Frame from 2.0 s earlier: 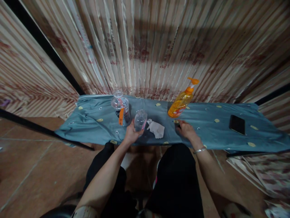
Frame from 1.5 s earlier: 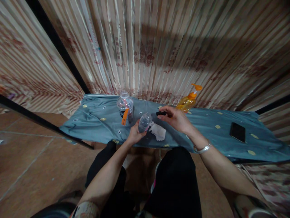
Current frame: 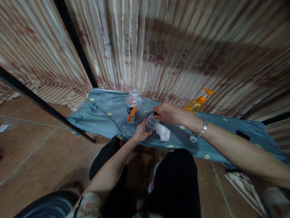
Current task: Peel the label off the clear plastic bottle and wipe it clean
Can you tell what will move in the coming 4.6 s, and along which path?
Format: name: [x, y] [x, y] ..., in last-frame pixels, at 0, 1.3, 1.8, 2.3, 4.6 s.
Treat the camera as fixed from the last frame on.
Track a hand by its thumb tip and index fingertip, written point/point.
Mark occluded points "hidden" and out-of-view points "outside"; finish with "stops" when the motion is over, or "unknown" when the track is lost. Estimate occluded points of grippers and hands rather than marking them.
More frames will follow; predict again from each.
white tissue: [163, 133] [163, 133] [163, 133] [162, 132] [153, 117]
right hand: [155, 117]/[155, 114] [154, 116]/[153, 113] [155, 112]/[154, 105] [162, 131]/[162, 128] [153, 128]/[148, 122]

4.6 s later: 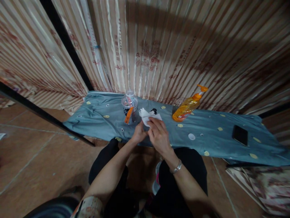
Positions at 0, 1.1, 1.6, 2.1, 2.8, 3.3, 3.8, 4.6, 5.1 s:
small clear bottle with pink label: [147, 124] [146, 120] [150, 119] [151, 120] [151, 120] [151, 121] [163, 120] [190, 118] [188, 118]
white tissue: [149, 117] [161, 128] [165, 128] stops
black bottle cap: [154, 111] [147, 109] [153, 111] [153, 112] [152, 111] [151, 111] [166, 112] [198, 110] [196, 109]
translucent white bottle cap: [192, 137] [192, 137] [191, 136] [190, 136] [185, 136] [174, 134] stops
left hand: [151, 129]/[149, 120] [148, 128]/[143, 117] [151, 128]/[147, 118] [150, 129]/[147, 118] [149, 129]/[147, 120] [150, 130]/[146, 119] [156, 129]/[154, 116] [174, 135]/[174, 124] [164, 134]/[166, 123]
right hand: [150, 128]/[144, 123] [164, 129]/[163, 129] [183, 130]/[184, 124] [188, 137]/[191, 134] [184, 136]/[186, 134] [169, 134]/[172, 126] [151, 126]/[164, 113] [181, 119]/[199, 117] [179, 118]/[198, 118]

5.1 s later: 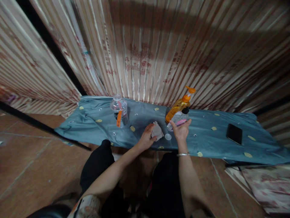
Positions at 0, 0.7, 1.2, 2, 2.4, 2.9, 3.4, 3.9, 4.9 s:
large clear bottle with orange handle: [119, 111] [119, 111] [129, 119] [126, 129] [127, 129] [121, 123] [117, 125] [121, 122] [121, 125]
white tissue: [157, 131] [154, 126] [131, 102] [115, 118] [121, 118] [124, 128] [126, 128] [122, 118] [128, 125]
left hand: [156, 137]/[157, 126] [126, 120]/[107, 107] [136, 127]/[128, 114] [132, 136]/[127, 122] [127, 138]/[125, 122] [128, 131]/[118, 117] [123, 128]/[118, 119] [119, 123]/[118, 115] [127, 128]/[121, 120]
right hand: [171, 120]/[190, 119] [158, 132]/[154, 127] [134, 112]/[137, 101] [125, 132]/[117, 122] [125, 119]/[127, 120] [127, 126]/[128, 118] [127, 124]/[125, 120] [125, 121]/[128, 110] [130, 124]/[131, 118]

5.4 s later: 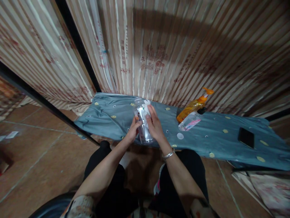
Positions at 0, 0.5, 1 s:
large clear bottle with orange handle: [144, 122] [142, 123] [137, 119]
white tissue: [147, 108] [143, 106] [149, 130]
left hand: [143, 121]/[141, 115] [148, 129]/[141, 119] [141, 123]/[135, 115]
right hand: [148, 116]/[147, 105] [144, 115]/[142, 104] [149, 124]/[145, 123]

